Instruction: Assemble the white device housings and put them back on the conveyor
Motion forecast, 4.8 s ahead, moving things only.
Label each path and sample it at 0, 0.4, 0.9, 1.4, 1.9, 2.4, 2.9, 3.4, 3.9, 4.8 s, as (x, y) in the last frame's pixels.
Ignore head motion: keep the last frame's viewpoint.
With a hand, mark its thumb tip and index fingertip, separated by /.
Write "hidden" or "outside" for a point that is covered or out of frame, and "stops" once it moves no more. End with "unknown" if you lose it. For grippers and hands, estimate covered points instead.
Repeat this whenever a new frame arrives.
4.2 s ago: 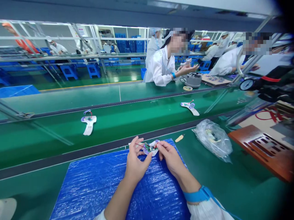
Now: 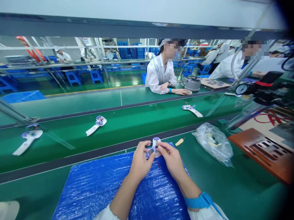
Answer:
white device housing with purple parts: (153, 149) (158, 149) (155, 148) (154, 145) (156, 146) (160, 145) (163, 144) (138, 114) (108, 124) (108, 124)
white device housing with purple parts: (192, 110) (192, 110) (192, 110) (192, 110) (192, 110) (192, 110) (192, 110) (192, 110) (154, 113) (150, 153)
left hand: (153, 152)/(150, 142) (149, 148)/(153, 147) (156, 157)/(154, 146) (152, 149)/(150, 152) (152, 152)/(155, 143) (153, 151)/(157, 142) (153, 151)/(158, 142) (129, 119)/(124, 113) (162, 123)/(160, 121) (151, 156)/(148, 149)
right hand: (158, 146)/(157, 143) (156, 148)/(155, 151) (159, 146)/(158, 148) (155, 151)/(153, 153) (157, 150)/(156, 152) (157, 150)/(155, 154) (157, 150)/(155, 153) (164, 142)/(162, 140) (165, 141)/(163, 140) (160, 149)/(155, 148)

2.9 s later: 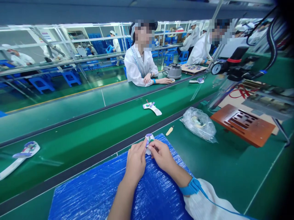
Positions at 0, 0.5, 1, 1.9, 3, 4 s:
white device housing with purple parts: (149, 143) (113, 116) (71, 139) stops
white device housing with purple parts: (152, 108) (152, 108) (140, 108) (137, 155) (147, 155) (148, 155)
left hand: (145, 148)/(149, 138) (114, 121)/(107, 116) (151, 117)/(148, 115) (144, 154)/(140, 147) (140, 154)/(140, 150) (141, 154)/(143, 144)
right hand: (149, 146)/(148, 150) (154, 136)/(153, 135) (155, 136)/(154, 134) (151, 145)/(146, 145) (144, 150)/(145, 155) (145, 150)/(145, 155)

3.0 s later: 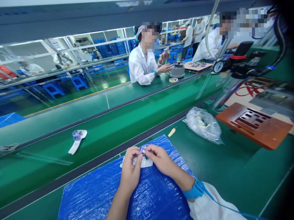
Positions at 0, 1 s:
left hand: (140, 155)/(141, 152) (142, 156)/(144, 146)

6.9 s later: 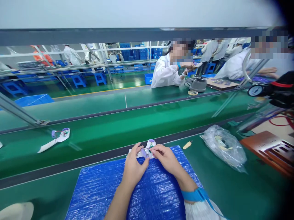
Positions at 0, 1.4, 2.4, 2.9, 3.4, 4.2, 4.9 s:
white device housing with purple parts: (145, 150) (150, 151) (154, 152) (153, 152) (134, 124) (113, 123) (113, 123)
left hand: (147, 158)/(140, 143) (144, 154)/(142, 147) (143, 153)/(145, 144) (144, 154)/(147, 145) (131, 123)/(128, 117) (153, 152)/(157, 158) (154, 153)/(156, 158)
right hand: (152, 150)/(149, 151) (149, 153)/(148, 155) (149, 151)/(149, 154) (148, 152)/(148, 155) (156, 143)/(155, 141) (153, 145)/(151, 147) (153, 143)/(152, 147)

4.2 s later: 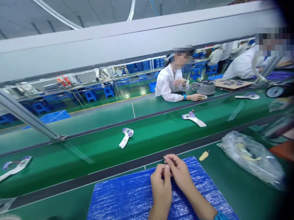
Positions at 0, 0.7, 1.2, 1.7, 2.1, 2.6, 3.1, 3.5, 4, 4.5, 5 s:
white device housing with purple parts: (194, 119) (194, 119) (194, 119) (180, 119) (169, 161) (160, 173) (160, 173) (158, 169) (159, 170) (163, 171) (162, 171)
left hand: (167, 166)/(171, 172) (168, 167)/(171, 172) (187, 142)/(191, 144) (183, 132)/(183, 128) (155, 174)/(157, 167) (166, 179)/(162, 176) (154, 168)/(158, 167) (157, 168)/(152, 158) (153, 164)/(150, 156) (157, 168)/(156, 159) (156, 168)/(157, 159)
right hand: (165, 157)/(164, 160) (166, 156)/(165, 160) (184, 149)/(179, 152) unknown

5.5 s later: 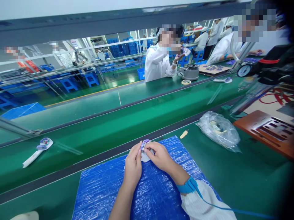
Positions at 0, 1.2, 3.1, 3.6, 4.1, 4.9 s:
white device housing with purple parts: (145, 152) (79, 135) stops
white device housing with purple parts: hidden hidden (192, 91) (192, 91) (192, 91) (171, 101)
left hand: (140, 150)/(143, 142) (153, 145)/(154, 138) (169, 160)/(172, 154) (169, 160)/(173, 155) (169, 160)/(172, 156) (151, 152)/(153, 148)
right hand: (145, 149)/(144, 152) (149, 142)/(147, 144) unknown

